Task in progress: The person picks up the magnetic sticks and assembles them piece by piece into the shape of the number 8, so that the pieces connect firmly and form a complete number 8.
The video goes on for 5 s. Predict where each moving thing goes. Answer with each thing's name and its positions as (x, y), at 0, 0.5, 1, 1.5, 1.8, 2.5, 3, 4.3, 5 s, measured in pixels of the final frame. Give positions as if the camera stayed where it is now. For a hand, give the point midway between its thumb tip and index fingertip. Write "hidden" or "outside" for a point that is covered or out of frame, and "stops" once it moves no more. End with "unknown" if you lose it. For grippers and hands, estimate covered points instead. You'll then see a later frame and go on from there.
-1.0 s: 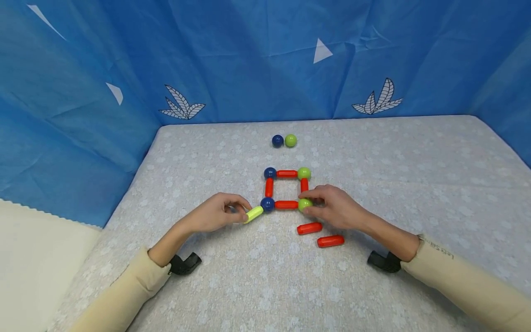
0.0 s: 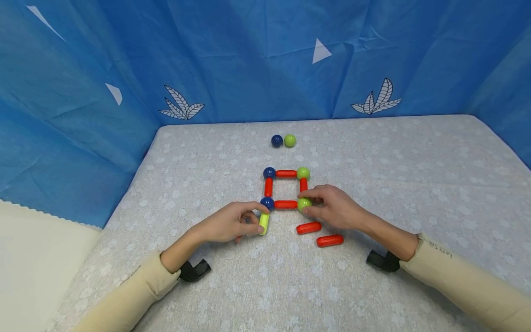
dark blue magnetic ball: (277, 141) (277, 141) (277, 141) (277, 141) (277, 141) (276, 144) (275, 145) (267, 225) (260, 246)
left hand: (266, 225) (268, 226) (264, 204) (269, 141) (275, 135) (276, 142) (275, 144) (266, 226) (262, 250)

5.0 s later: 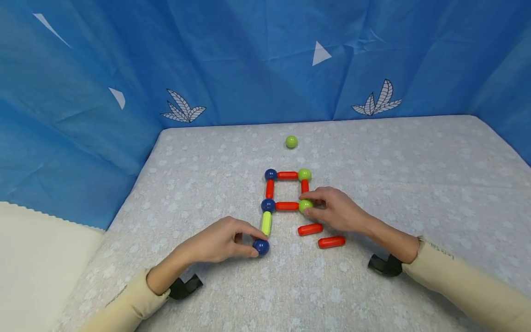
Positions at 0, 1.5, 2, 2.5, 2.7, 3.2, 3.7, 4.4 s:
red magnetic stick: (310, 230) (310, 230) (310, 230) (310, 232) (310, 231) (311, 232) (303, 232) (287, 246)
right hand: (302, 208) (303, 208) (305, 243) (308, 240) (309, 239) (310, 238) (303, 239) (287, 252)

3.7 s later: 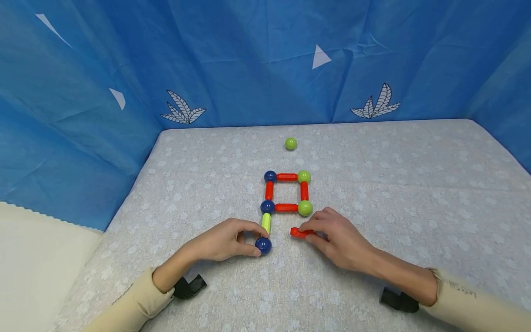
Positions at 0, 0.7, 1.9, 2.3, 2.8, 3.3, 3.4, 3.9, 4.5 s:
red magnetic stick: (303, 233) (286, 247) stops
right hand: (303, 240) (286, 254) (284, 253) (285, 251) (286, 247) (294, 176) (296, 162) (293, 140) (290, 141)

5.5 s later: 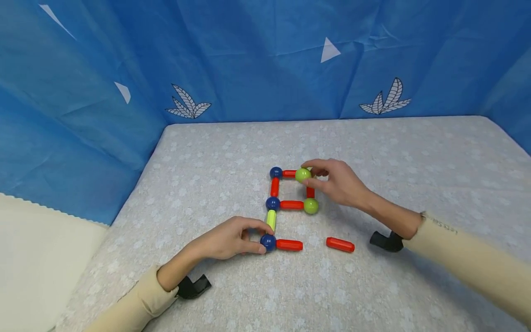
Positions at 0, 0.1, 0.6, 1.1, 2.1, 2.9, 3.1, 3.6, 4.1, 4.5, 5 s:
lime green magnetic ball: (303, 175) (304, 187) (313, 232) (312, 249) stops
red magnetic stick: (340, 244) (340, 244) (340, 244) (340, 244) (340, 244) (340, 244) (340, 244) (340, 244) (340, 244) (339, 241) (329, 221)
right hand: (303, 176) (304, 188) (312, 236) (312, 256) (311, 252) (313, 252) (320, 246) (337, 245) (342, 247) (341, 245) (332, 226)

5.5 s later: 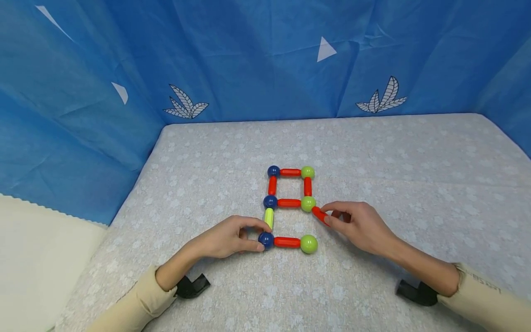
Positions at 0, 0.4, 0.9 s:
red magnetic stick: (321, 216) (315, 221) (308, 222)
right hand: (323, 219) (314, 225) (305, 230)

